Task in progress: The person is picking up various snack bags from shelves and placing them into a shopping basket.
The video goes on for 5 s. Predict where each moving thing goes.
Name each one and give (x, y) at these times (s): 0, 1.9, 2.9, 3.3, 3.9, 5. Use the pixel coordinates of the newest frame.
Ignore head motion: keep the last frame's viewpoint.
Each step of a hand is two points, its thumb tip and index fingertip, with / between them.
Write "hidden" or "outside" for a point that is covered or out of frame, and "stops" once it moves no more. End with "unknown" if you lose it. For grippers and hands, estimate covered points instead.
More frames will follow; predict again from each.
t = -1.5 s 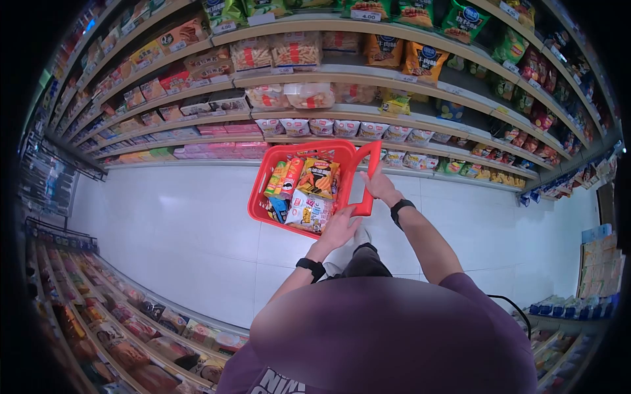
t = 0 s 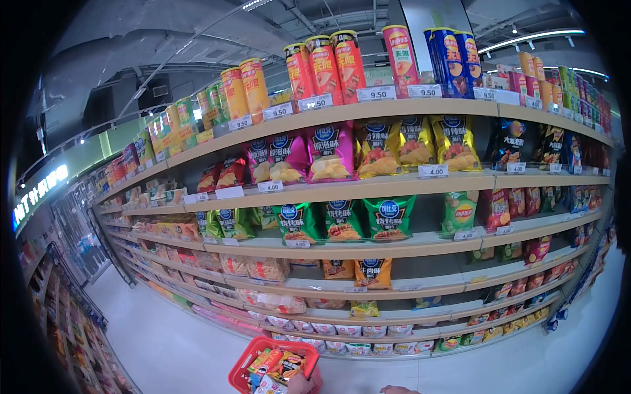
red wheeled shopping basket: (275, 368) (261, 348) (265, 342) (248, 335) (202, 321) (178, 316)
left hand: (312, 380)/(302, 373) (306, 359)/(300, 357) (304, 362)/(295, 348) (275, 357)/(273, 346) (214, 341)/(216, 334) (193, 331)/(190, 328)
right hand: outside/(381, 393) (315, 369)/(309, 366) (307, 351)/(301, 350) (282, 342)/(277, 342) (222, 330)/(219, 330) (197, 324)/(192, 317)

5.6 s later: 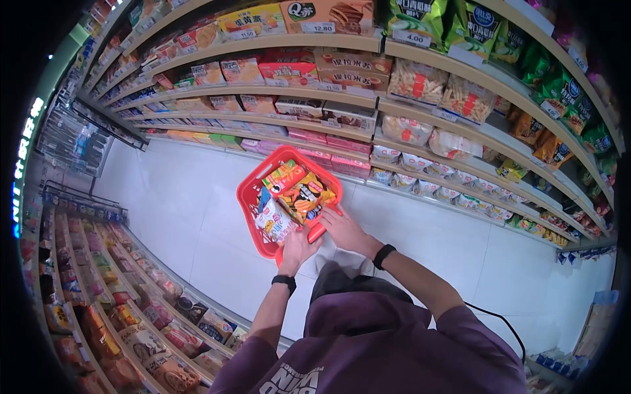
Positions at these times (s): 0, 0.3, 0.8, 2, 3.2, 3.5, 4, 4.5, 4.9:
red wheeled shopping basket: (289, 201) (286, 201) (280, 204) (291, 219) stops
left hand: (321, 239)/(307, 234) (314, 242)/(308, 234) (313, 247)/(308, 239) (275, 288)/(273, 277) (277, 284)/(279, 275) (278, 286)/(281, 275) unknown
right hand: (332, 232)/(323, 220) (328, 231)/(320, 222) (326, 237)/(321, 230) (282, 289)/(285, 282) stops

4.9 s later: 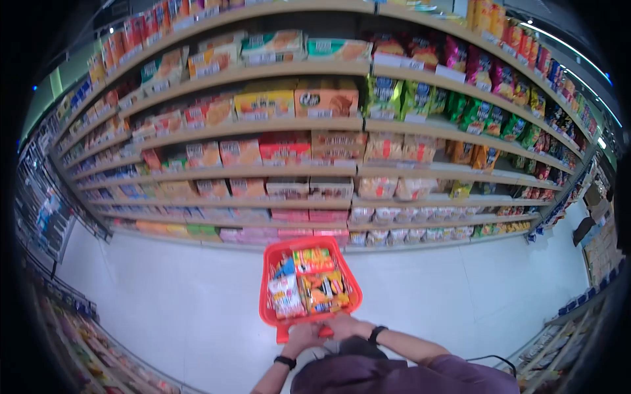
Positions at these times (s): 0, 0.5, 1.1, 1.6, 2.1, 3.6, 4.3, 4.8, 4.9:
white snack bag: (286, 296) (286, 296) (286, 296) (286, 296) (288, 296) (290, 295) (287, 269) (309, 255) (317, 254)
red Pringles can: (315, 267) (315, 267) (315, 267) (310, 267) (308, 267) (289, 254) stops
left hand: (327, 338)/(323, 325) (327, 337)/(323, 325) (305, 277)/(300, 277) (314, 279)/(313, 275) (291, 282)/(286, 268) (283, 278)/(284, 277) (288, 261)/(291, 259) (326, 243)/(325, 238) (324, 243)/(320, 234)
right hand: (330, 336)/(322, 326) (333, 341)/(326, 328) (324, 272)/(324, 266) (321, 271)/(314, 260) (320, 271)/(314, 260) (316, 272)/(315, 273) (300, 282)/(303, 268) (316, 252)/(322, 252) (321, 252)/(324, 254)

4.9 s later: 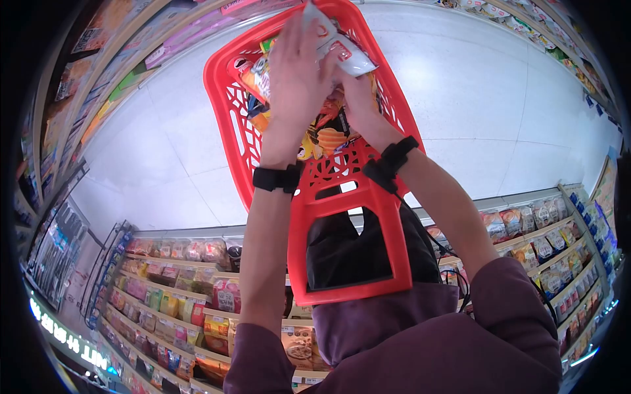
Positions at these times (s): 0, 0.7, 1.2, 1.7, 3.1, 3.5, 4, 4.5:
yellow and black Lay's chip bag: (328, 128) (332, 111) (332, 128) (298, 136) (264, 138) (259, 140) (285, 144) (285, 144)
lime green Copico chip can: hidden (324, 99) (324, 99) (324, 99) (315, 104) (307, 125) (230, 139) (224, 128)
left hand: (332, 55)/(317, 30) (328, 127)/(307, 119) (343, 147)/(328, 130) (294, 152)/(285, 133) (293, 145)/(292, 137) (294, 134)/(288, 128) (224, 121)/(238, 117) (231, 118)/(239, 117)
right hand: (328, 65)/(333, 58) (319, 98)/(327, 80) (353, 144)/(331, 108) (327, 154)/(315, 117) (338, 106)/(321, 79) (331, 136)/(330, 101) (248, 109)/(248, 97) (252, 99)/(261, 67)

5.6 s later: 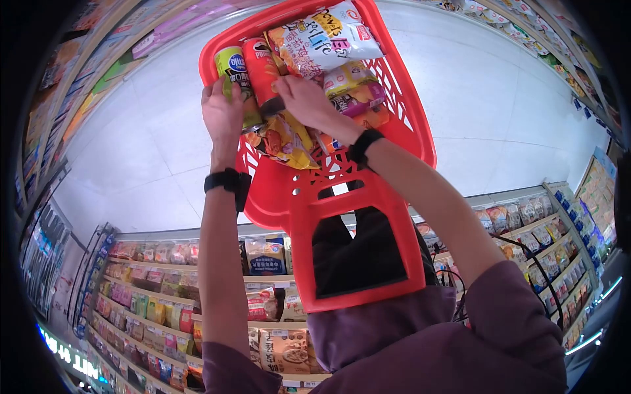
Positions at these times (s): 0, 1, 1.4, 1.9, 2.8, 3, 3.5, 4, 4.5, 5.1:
purple chip can: (353, 99) (357, 145) (353, 152) (342, 163) (262, 142) (263, 142) (264, 154) stops
orange Copico chip can: (350, 131) (350, 131) (343, 134) (342, 134) (322, 124) (317, 126) (314, 122) (318, 99) stops
left hand: (240, 84)/(226, 78) (348, 166)/(335, 127) (342, 180)/(326, 148) (326, 190)/(314, 151) (286, 168)/(257, 162) (285, 166)/(256, 160) (292, 170)/(282, 160) (336, 113)/(335, 106) (344, 114)/(337, 115) (341, 130)/(335, 128)
right hand: (278, 91)/(287, 84) (354, 161)/(350, 145) (350, 125)/(341, 117) (352, 124)/(347, 114) (315, 145)/(316, 121) (305, 143)/(319, 116) (304, 129)/(310, 121) (346, 93)/(345, 98) (342, 88)/(341, 90) (348, 88)/(350, 94)

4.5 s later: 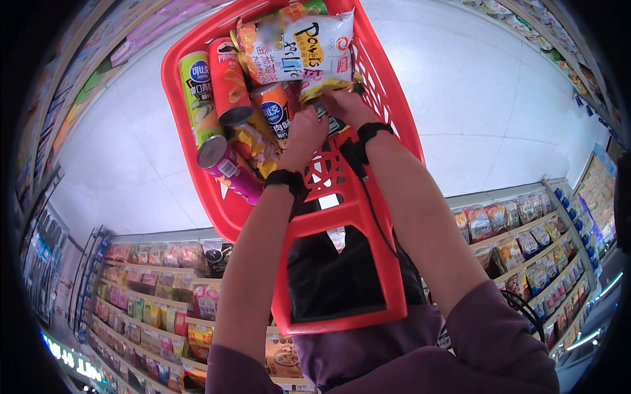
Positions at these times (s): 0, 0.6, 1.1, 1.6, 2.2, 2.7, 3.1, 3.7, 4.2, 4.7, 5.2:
yellow banana snack bag: (327, 89) (330, 89) (328, 93) (330, 84) (291, 89) (292, 127) (290, 129) (278, 325) outside outside outside
left hand: (323, 119)/(316, 120) (320, 137)/(314, 135) (310, 158)/(307, 155) (315, 127)/(299, 112) (247, 96)/(254, 91) (215, 77)/(231, 81) (294, 139)/(286, 111) (304, 329)/(257, 275) outside/(274, 384) outside/(269, 387) outside
right hand: (323, 87)/(323, 90) (328, 89)/(331, 95) (321, 94)/(321, 103) (311, 95)/(310, 104) (330, 71)/(345, 58) (311, 120)/(303, 94) (314, 125)/(315, 91) (339, 335)/(311, 229) outside/(340, 366) outside outside

